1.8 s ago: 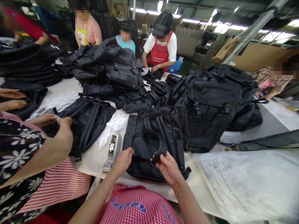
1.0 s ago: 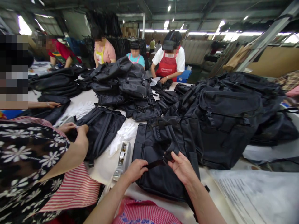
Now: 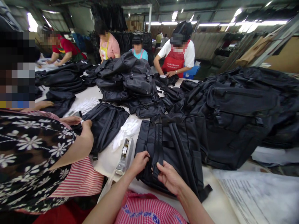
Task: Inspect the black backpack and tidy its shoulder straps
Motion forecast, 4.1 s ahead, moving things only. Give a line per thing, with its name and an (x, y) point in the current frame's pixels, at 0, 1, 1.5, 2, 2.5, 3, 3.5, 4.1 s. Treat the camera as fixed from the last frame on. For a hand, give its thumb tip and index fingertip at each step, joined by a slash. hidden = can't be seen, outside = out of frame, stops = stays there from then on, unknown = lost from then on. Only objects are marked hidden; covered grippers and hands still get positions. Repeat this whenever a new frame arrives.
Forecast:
left hand: (147, 159)/(150, 160) (147, 158)/(146, 161) (148, 160)/(147, 160) (148, 155)/(148, 159) (148, 156)/(147, 158) (151, 157)/(147, 158) (146, 169)/(149, 163) (150, 159)/(147, 161)
right hand: (156, 163)/(154, 161) (146, 168)/(148, 167) (150, 163)/(150, 162) (162, 164)/(151, 175) (154, 168)/(150, 174) (158, 166)/(158, 166) (160, 154)/(157, 155) (161, 151)/(159, 152)

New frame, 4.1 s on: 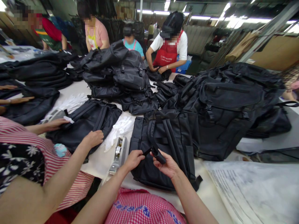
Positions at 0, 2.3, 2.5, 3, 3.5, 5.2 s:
black backpack with shoulder straps: (163, 151) (154, 133) (153, 132) (153, 133) (162, 145) (163, 145)
left hand: (144, 158)/(141, 160) (98, 131)/(99, 129) (99, 131)/(102, 128) (98, 116)/(102, 115) (124, 147)/(125, 147) (96, 158)/(104, 157)

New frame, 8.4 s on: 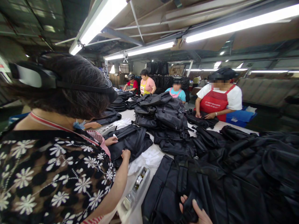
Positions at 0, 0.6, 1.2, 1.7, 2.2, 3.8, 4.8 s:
black backpack with shoulder straps: (189, 194) (190, 198) (193, 214) (194, 218) (195, 219) (196, 212) (194, 210)
left hand: (139, 147)/(140, 151) (141, 153)/(143, 153) outside outside (150, 217)/(150, 222) (162, 207)/(165, 206) (160, 211)/(163, 209)
right hand: (191, 197)/(188, 197) (192, 201)/(189, 200) (195, 193)/(195, 195) (197, 192)/(197, 190) (195, 183)/(191, 177) unknown

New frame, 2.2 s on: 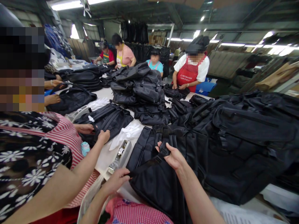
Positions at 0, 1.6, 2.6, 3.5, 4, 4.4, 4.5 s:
left hand: (129, 177)/(129, 180) (140, 167)/(142, 166) (139, 170)/(142, 168) (138, 171)/(141, 169) (138, 169)/(142, 168) stops

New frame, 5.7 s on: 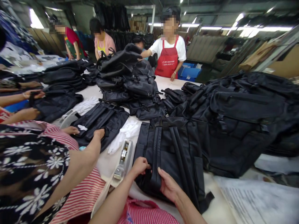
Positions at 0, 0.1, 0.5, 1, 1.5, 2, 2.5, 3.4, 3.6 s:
left hand: (150, 168)/(149, 167) (149, 166)/(148, 167) (149, 161)/(147, 165) (150, 160)/(148, 164) (151, 165)/(148, 163) (151, 159)/(150, 164) (153, 169)/(151, 168) (151, 165)/(150, 167) (151, 165)/(150, 167)
right hand: (157, 167)/(153, 168) (155, 164)/(151, 166) (148, 164)/(147, 167) (147, 162)/(149, 167) (146, 170)/(142, 174) (151, 174)/(147, 174) (162, 169)/(159, 170) (168, 178)/(165, 172) (163, 184)/(160, 176)

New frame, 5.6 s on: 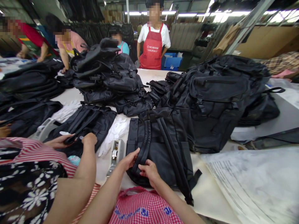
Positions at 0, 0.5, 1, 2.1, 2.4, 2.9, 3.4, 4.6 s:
left hand: (142, 149)/(144, 159) (144, 156)/(141, 160) (142, 159)/(141, 159) (145, 161)/(142, 160) (143, 157)/(141, 159) (142, 162)/(141, 161) (142, 164)/(143, 163) (139, 167)/(142, 164)
right hand: (138, 166)/(141, 163) (140, 162)/(140, 163) (142, 166)/(140, 163) (143, 154)/(142, 161) (141, 155)/(143, 160) (144, 158)/(147, 160) (156, 155)/(156, 154) (156, 156)/(157, 158)

